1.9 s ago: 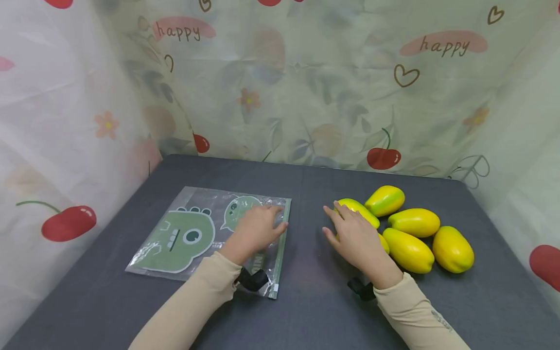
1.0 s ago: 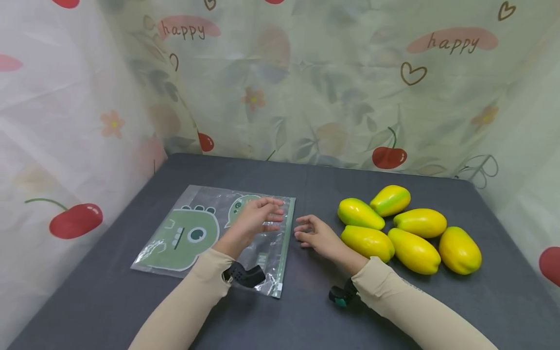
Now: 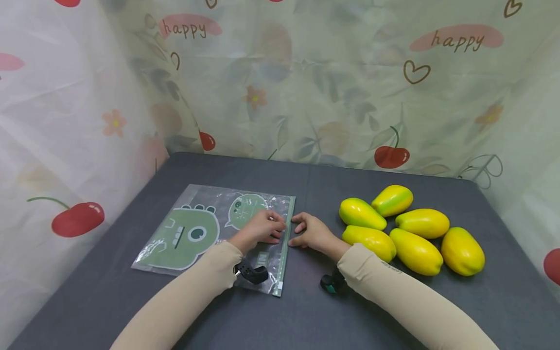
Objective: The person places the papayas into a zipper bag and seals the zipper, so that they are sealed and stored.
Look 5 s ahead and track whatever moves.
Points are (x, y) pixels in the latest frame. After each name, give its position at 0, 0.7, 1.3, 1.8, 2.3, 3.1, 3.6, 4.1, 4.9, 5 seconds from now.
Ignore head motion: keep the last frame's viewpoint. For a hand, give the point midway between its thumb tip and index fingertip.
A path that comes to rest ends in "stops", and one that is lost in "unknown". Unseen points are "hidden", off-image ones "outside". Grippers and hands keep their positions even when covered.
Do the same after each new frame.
clear zipper bag with green cartoon print: (219, 234) (219, 233) (219, 232) (219, 228) (219, 219) (222, 226) stops
left hand: (286, 223) (286, 227) (280, 220) (275, 204) (267, 186) (274, 202) (281, 212) (281, 211) (279, 205) (278, 204)
right hand: (290, 229) (287, 230) (286, 230) (286, 230) (285, 230) (285, 230) (284, 230) (294, 224) (353, 206) (357, 208)

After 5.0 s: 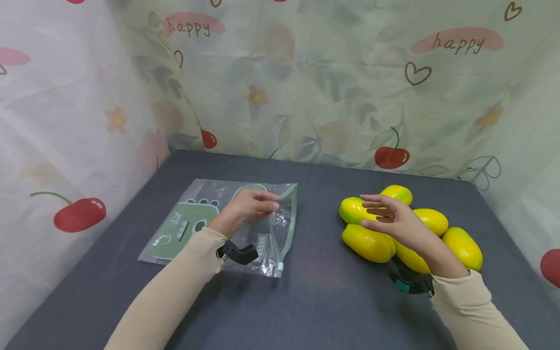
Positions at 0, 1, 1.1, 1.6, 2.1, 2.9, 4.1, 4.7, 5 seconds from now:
clear zipper bag with green cartoon print: (225, 225) (236, 220) stops
yellow papaya: (368, 243) (368, 243) (368, 243) (368, 243) (368, 243) (365, 246) (349, 209) (320, 221) (313, 224)
left hand: (280, 202) (280, 187) (280, 186) (280, 186) (281, 186) (282, 188) (283, 188) stops
right hand: (358, 207) (366, 223) (366, 224) (365, 226) (362, 230) (357, 237) (343, 204) (314, 217) (308, 220)

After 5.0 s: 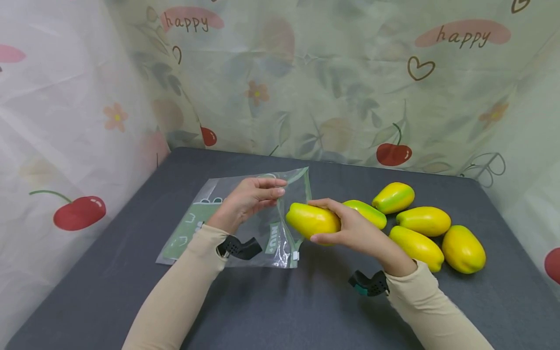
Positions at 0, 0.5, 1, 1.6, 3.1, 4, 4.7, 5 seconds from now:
yellow papaya: (313, 223) (310, 222) (303, 227) stops
yellow papaya with green streak: (365, 214) (365, 214) (365, 214) (365, 214) (365, 214) (354, 217) (349, 219) (348, 216)
right hand: (308, 218) (304, 218) (302, 216) (307, 216) (356, 195) (346, 211) stops

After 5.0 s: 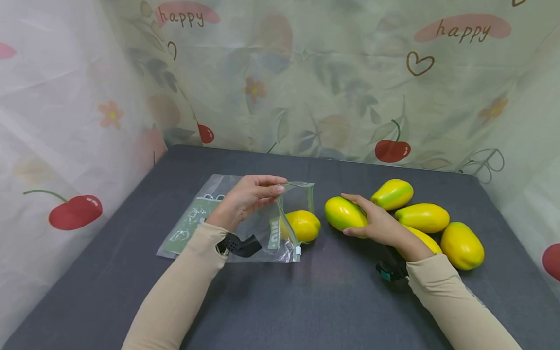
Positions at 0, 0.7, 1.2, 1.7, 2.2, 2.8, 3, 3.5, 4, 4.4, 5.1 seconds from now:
yellow papaya: (300, 227) (300, 227) (290, 229) (285, 230) (282, 232) (283, 232) (285, 231) (284, 228) (273, 222) (264, 223) (252, 226)
yellow papaya with green streak: (347, 215) (340, 219) (334, 221) (331, 222) (328, 226) (329, 225) (331, 225) (330, 225) (318, 230) (307, 231) (294, 226)
right hand: (341, 211) (334, 215) (328, 217) (327, 219) (324, 222) (325, 222) (327, 222) (327, 222) (318, 226) (316, 226) (311, 225)

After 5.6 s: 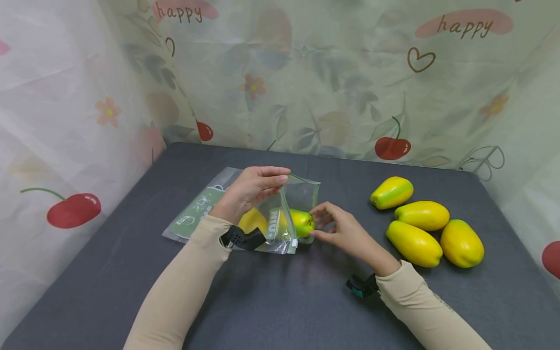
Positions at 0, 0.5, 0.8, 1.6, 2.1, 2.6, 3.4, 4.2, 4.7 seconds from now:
right hand: (309, 223) (305, 225) (305, 227) (320, 214) (362, 191) (404, 192) (421, 226) (407, 240) (403, 239)

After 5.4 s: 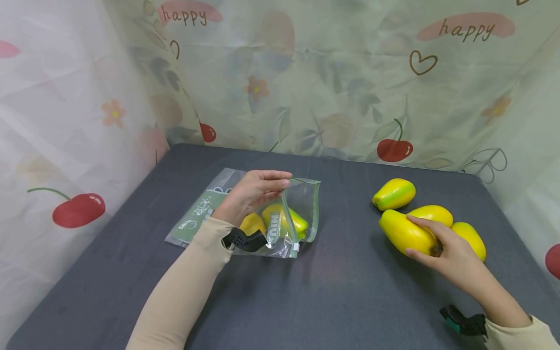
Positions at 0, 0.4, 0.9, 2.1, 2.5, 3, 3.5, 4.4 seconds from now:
yellow papaya: (409, 234) (393, 228) (369, 228) (328, 240) (317, 237) (305, 235) (296, 234) (284, 229)
right hand: (401, 231) (388, 227) (366, 226) (324, 238) (317, 235) (310, 232) (306, 230) (302, 231)

